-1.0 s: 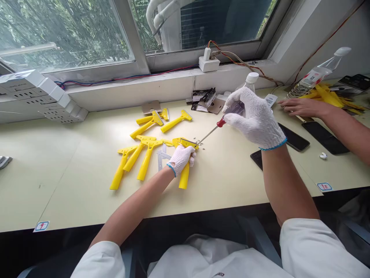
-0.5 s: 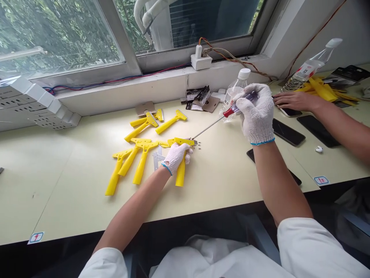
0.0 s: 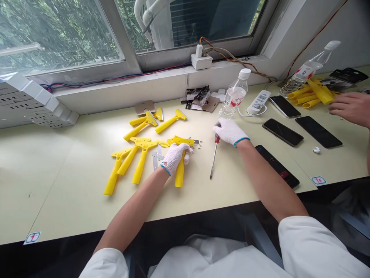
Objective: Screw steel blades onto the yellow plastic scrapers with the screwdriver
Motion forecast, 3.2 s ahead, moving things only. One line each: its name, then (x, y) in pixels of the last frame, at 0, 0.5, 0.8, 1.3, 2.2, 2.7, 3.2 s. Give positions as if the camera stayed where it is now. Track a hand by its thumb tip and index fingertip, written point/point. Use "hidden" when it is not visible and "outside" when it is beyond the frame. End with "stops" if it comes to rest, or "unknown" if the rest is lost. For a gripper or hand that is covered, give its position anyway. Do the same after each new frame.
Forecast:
red-handled screwdriver: (216, 150) (210, 156) stops
yellow plastic scraper: (181, 160) (180, 161) (170, 164) (157, 167) (182, 146) (183, 148) (169, 161)
steel blade: (195, 141) (194, 140) (192, 136) (176, 144) hidden hidden hidden
left hand: (189, 146)/(191, 153) (188, 146)/(190, 151) (178, 148)/(177, 152) (163, 149)/(165, 155) (183, 149)/(182, 143) (181, 153)/(184, 148) (178, 150)/(172, 142)
right hand: (218, 126)/(218, 124) (195, 140)/(193, 142) (199, 135)/(196, 137) (177, 151)/(181, 146) (186, 144)/(182, 145) (190, 143)/(190, 147) (194, 140)/(194, 143)

